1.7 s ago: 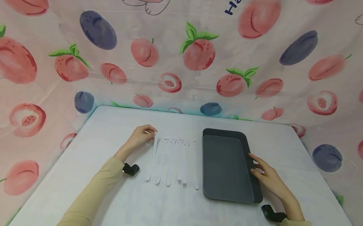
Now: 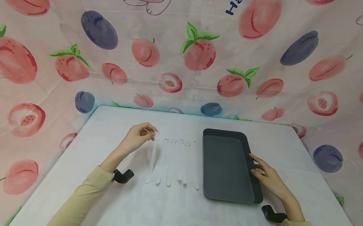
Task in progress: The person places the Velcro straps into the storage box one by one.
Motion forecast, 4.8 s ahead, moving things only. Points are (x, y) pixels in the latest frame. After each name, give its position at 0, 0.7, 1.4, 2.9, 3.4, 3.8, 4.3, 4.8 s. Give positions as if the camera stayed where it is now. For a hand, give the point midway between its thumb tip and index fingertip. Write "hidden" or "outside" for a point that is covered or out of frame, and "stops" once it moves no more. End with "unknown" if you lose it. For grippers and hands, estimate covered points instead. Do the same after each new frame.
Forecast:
white Velcro strap: (153, 157) (154, 157) (158, 157) (199, 160) (217, 165) (228, 164) (236, 161) (241, 161)
left hand: (157, 133) (159, 133) (164, 131) (206, 131) (223, 136) (233, 134) (239, 130) (241, 132)

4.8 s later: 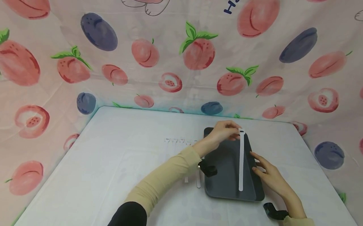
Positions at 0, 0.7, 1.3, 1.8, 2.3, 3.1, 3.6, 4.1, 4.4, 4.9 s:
white Velcro strap: (242, 159) (246, 159) (244, 161) (244, 165) stops
left hand: (242, 130) (245, 132) (241, 136) (241, 140) (241, 141) (239, 143) (239, 142) (241, 142) (242, 143) (242, 148)

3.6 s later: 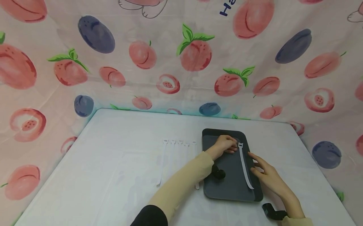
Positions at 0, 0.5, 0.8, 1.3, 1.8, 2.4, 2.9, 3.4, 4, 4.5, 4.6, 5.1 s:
left hand: (237, 143) (239, 142) (240, 144) (240, 148) (227, 154) (210, 149) (188, 138) (176, 133) (166, 130) (162, 131) (162, 132) (162, 136)

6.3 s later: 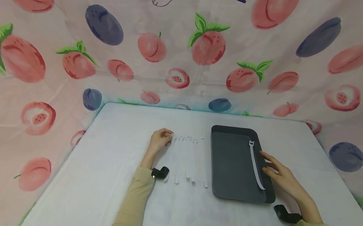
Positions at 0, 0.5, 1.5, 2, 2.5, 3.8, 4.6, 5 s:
left hand: (173, 135) (173, 135) (173, 134) (173, 132) (175, 132) (174, 130) (173, 126) (174, 125)

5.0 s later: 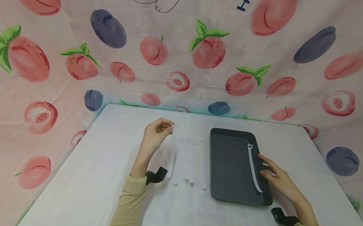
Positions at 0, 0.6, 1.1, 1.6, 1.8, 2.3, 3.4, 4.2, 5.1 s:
white Velcro strap: (174, 153) (179, 156) (190, 164) (202, 169) (207, 170) (221, 168) (247, 166) (248, 165) (247, 168)
left hand: (174, 126) (181, 128) (192, 134) (206, 138) (211, 138) (225, 136) (250, 132) (250, 136) (246, 144)

